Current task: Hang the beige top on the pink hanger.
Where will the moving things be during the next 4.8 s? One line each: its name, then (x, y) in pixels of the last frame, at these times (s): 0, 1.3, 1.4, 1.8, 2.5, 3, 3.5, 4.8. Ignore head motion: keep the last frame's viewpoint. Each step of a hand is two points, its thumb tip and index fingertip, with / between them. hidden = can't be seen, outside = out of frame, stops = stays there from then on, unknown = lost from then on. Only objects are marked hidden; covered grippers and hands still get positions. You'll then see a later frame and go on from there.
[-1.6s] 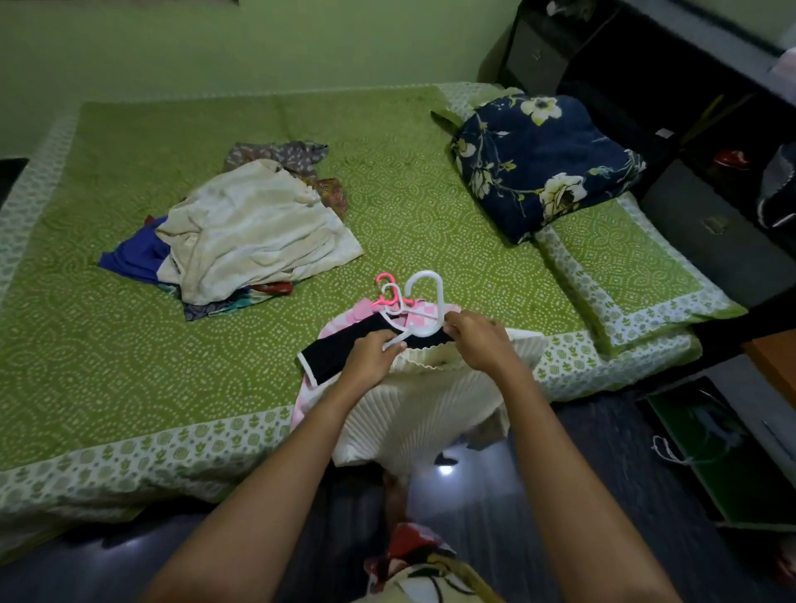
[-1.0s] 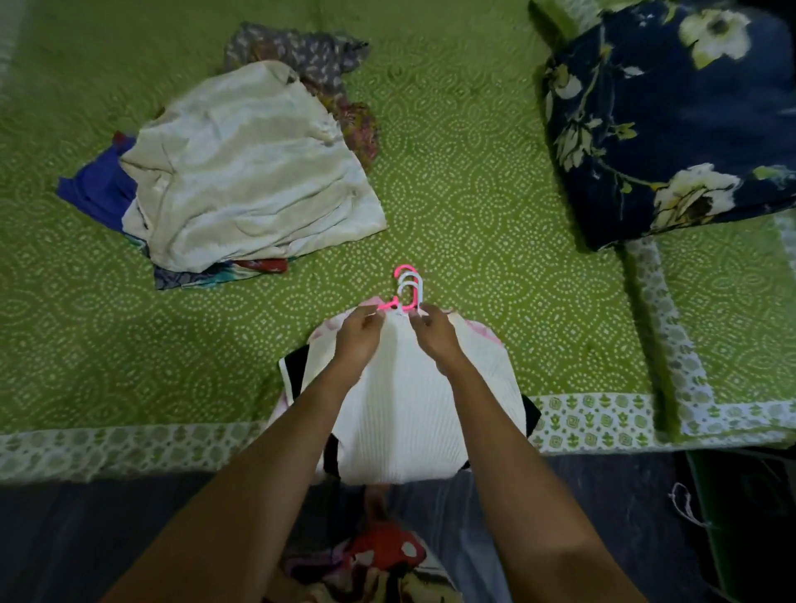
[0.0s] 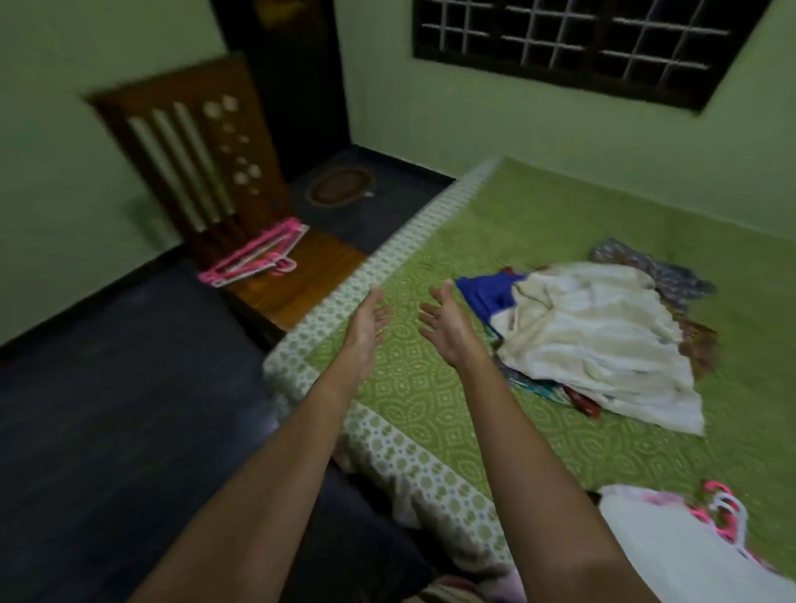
pink plastic hanger: (255, 252) (255, 252) (255, 252) (255, 252) (259, 250) (267, 256) (273, 274) (260, 267)
pink plastic hanger: (257, 256) (257, 256) (257, 256) (257, 256) (261, 252) (268, 258) (274, 276) (261, 266)
white plastic hanger: (265, 259) (265, 259) (265, 259) (265, 259) (262, 240) (266, 241) (279, 267) (303, 287)
left hand: (372, 286)/(384, 294) (220, 205)/(231, 215) (227, 208)/(237, 219) (257, 238)/(260, 243) (263, 246)/(264, 247) (261, 247)/(267, 248) (273, 272)/(279, 276) (263, 259)/(265, 260)
right hand: (443, 281)/(429, 292) (262, 203)/(263, 219) (265, 210)/(267, 224) (283, 244)/(295, 254) (274, 232)/(274, 232) (272, 221)/(274, 224) (302, 260)/(301, 263) (325, 277)/(326, 280)

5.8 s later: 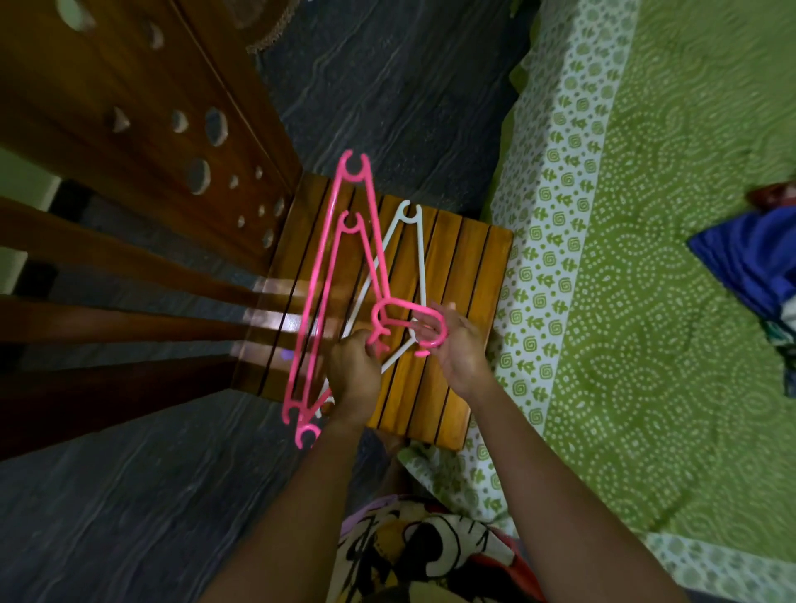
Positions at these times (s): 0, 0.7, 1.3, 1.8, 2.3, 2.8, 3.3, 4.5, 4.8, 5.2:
pink plastic hanger: (348, 298) (702, 530) outside outside outside outside outside outside outside outside
left hand: (367, 341)/(376, 333) (750, 553)/(705, 499) outside outside outside outside outside outside outside outside
right hand: (446, 306)/(423, 308) (767, 503)/(740, 462) outside outside outside outside outside outside outside outside

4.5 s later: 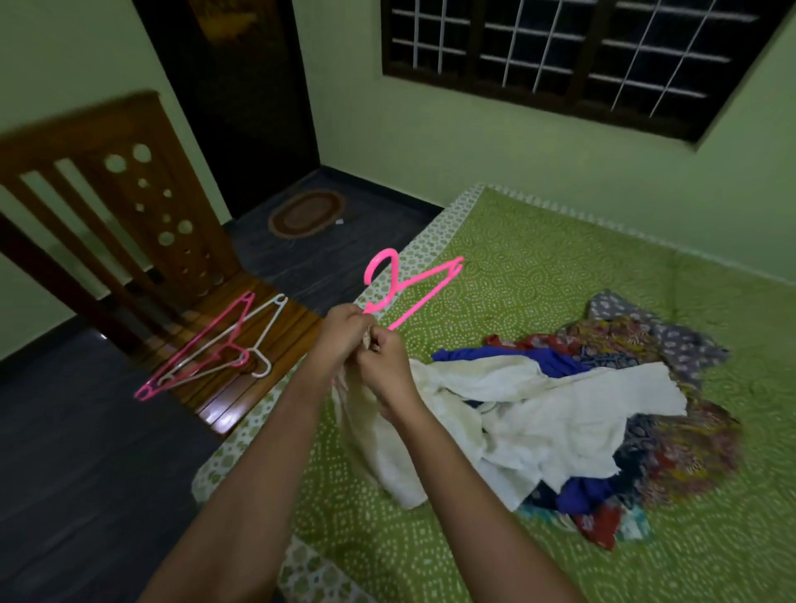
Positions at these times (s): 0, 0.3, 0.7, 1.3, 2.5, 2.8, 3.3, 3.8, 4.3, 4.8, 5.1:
beige striped top: (417, 423) (384, 425) (382, 432) (387, 406) (453, 409) (450, 401) (460, 401) (462, 388) (485, 388) (486, 394) (470, 394)
pink plastic hanger: (392, 308) (377, 303) (372, 301) (353, 297) (391, 336) (394, 323) (397, 321) (404, 313) (432, 303) (463, 308) (475, 337)
left hand: (377, 320)/(366, 325) (356, 310)/(351, 305) (357, 297)/(354, 292) (337, 294)/(331, 297) (369, 308)/(371, 308) (377, 307)/(381, 303) (380, 307)/(389, 300) (388, 294)/(392, 292) (430, 366)/(411, 375) (377, 370)/(375, 374) (345, 332)/(357, 330)
right hand: (355, 348)/(359, 355) (349, 337)/(354, 341) (382, 382)/(380, 384) (466, 309)/(458, 317) (468, 297)/(452, 283) (493, 278)/(480, 255) (487, 266)/(474, 252) (400, 276)/(419, 276) (428, 258)/(449, 276) (482, 271)/(491, 285) (486, 307)/(503, 320)

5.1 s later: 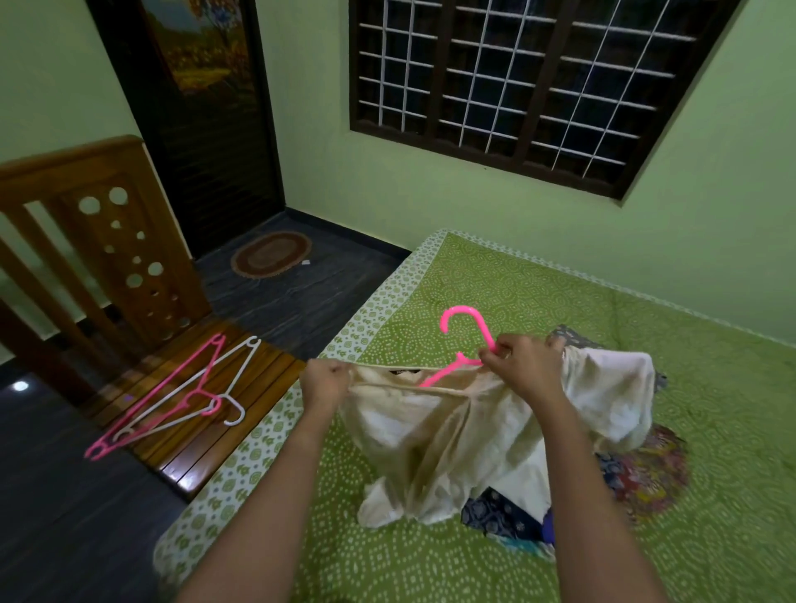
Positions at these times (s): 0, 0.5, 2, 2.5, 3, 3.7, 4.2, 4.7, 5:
beige striped top: (458, 429) (453, 419) (472, 398) (458, 407) (435, 407) (478, 420) (473, 420) (454, 440) (442, 440)
pink plastic hanger: (470, 373) (462, 348) (484, 316) (492, 325) (458, 314) (498, 321) (504, 327) (477, 351) (468, 337)
left hand: (343, 373)/(355, 370) (425, 330)/(418, 325) (372, 291)/(376, 285) (443, 300)/(435, 279) (395, 291)/(399, 279) (417, 309)/(391, 301) (363, 302)/(369, 299) (432, 319)/(437, 310) (437, 304)/(431, 308)
right hand: (479, 345)/(495, 357) (470, 330)/(482, 342) (510, 294)/(510, 305) (516, 304)/(516, 317) (521, 326)/(529, 306) (522, 277)/(513, 290) (537, 285)/(529, 300) (502, 308)/(499, 325) (500, 307)/(507, 322)

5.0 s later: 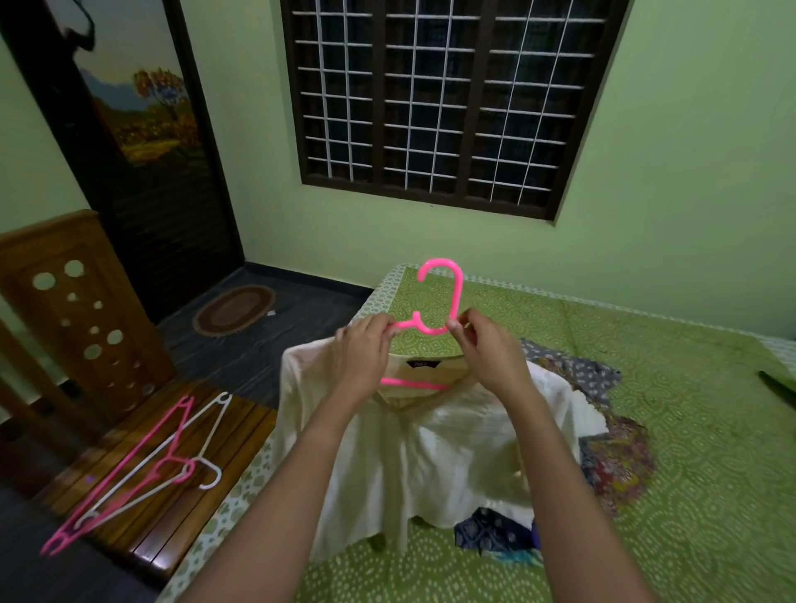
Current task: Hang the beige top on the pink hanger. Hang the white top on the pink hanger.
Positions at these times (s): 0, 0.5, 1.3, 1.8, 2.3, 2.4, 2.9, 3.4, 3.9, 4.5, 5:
beige striped top: (417, 448) (414, 432) outside outside hidden hidden outside outside outside outside outside
pink plastic hanger: (427, 351) (409, 341) (425, 521) outside outside outside outside outside outside outside outside
left hand: (395, 325)/(391, 330) (370, 321)/(370, 328) outside unknown
right hand: (449, 319)/(458, 332) (499, 351)/(487, 335) outside unknown

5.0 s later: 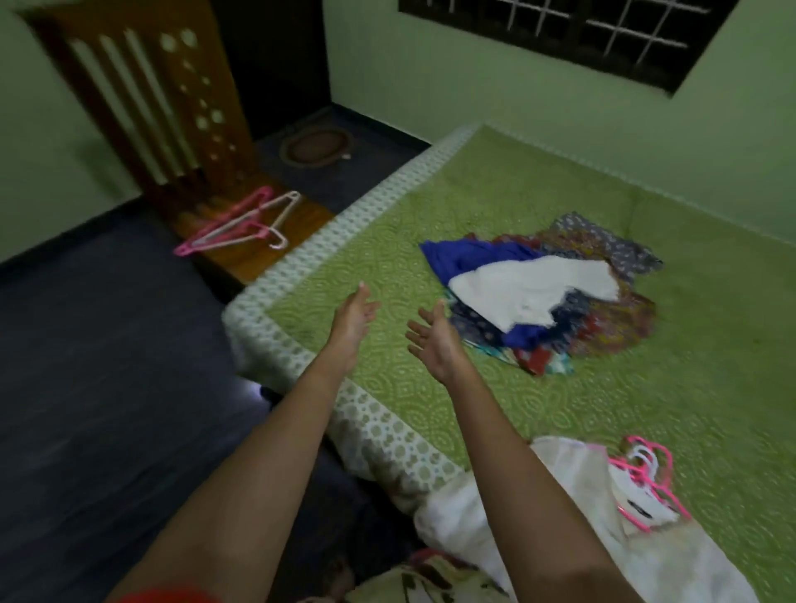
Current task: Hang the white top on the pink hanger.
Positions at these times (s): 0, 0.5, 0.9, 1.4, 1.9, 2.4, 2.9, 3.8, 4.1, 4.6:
pink plastic hanger: (236, 223) (236, 223) (236, 223) (236, 223) (236, 223) (226, 225) (196, 198) (320, 179) (375, 217) (440, 220)
left hand: (364, 284)/(372, 293) (138, 195)/(164, 205) (132, 142)/(150, 156) (189, 177)/(196, 187) (219, 236)/(218, 232) (214, 235)/(216, 230) (180, 188)/(185, 188) (263, 135)/(266, 146) (331, 169)/(319, 190) (417, 170)/(419, 181)
right hand: (438, 300)/(416, 312) (234, 196)/(224, 214) (216, 154)/(209, 174) (235, 185)/(236, 200) (253, 226)/(256, 231) (248, 227)/(251, 230) (230, 184)/(230, 188) (346, 153)/(351, 152) (413, 198)/(417, 204) (485, 201)/(485, 203)

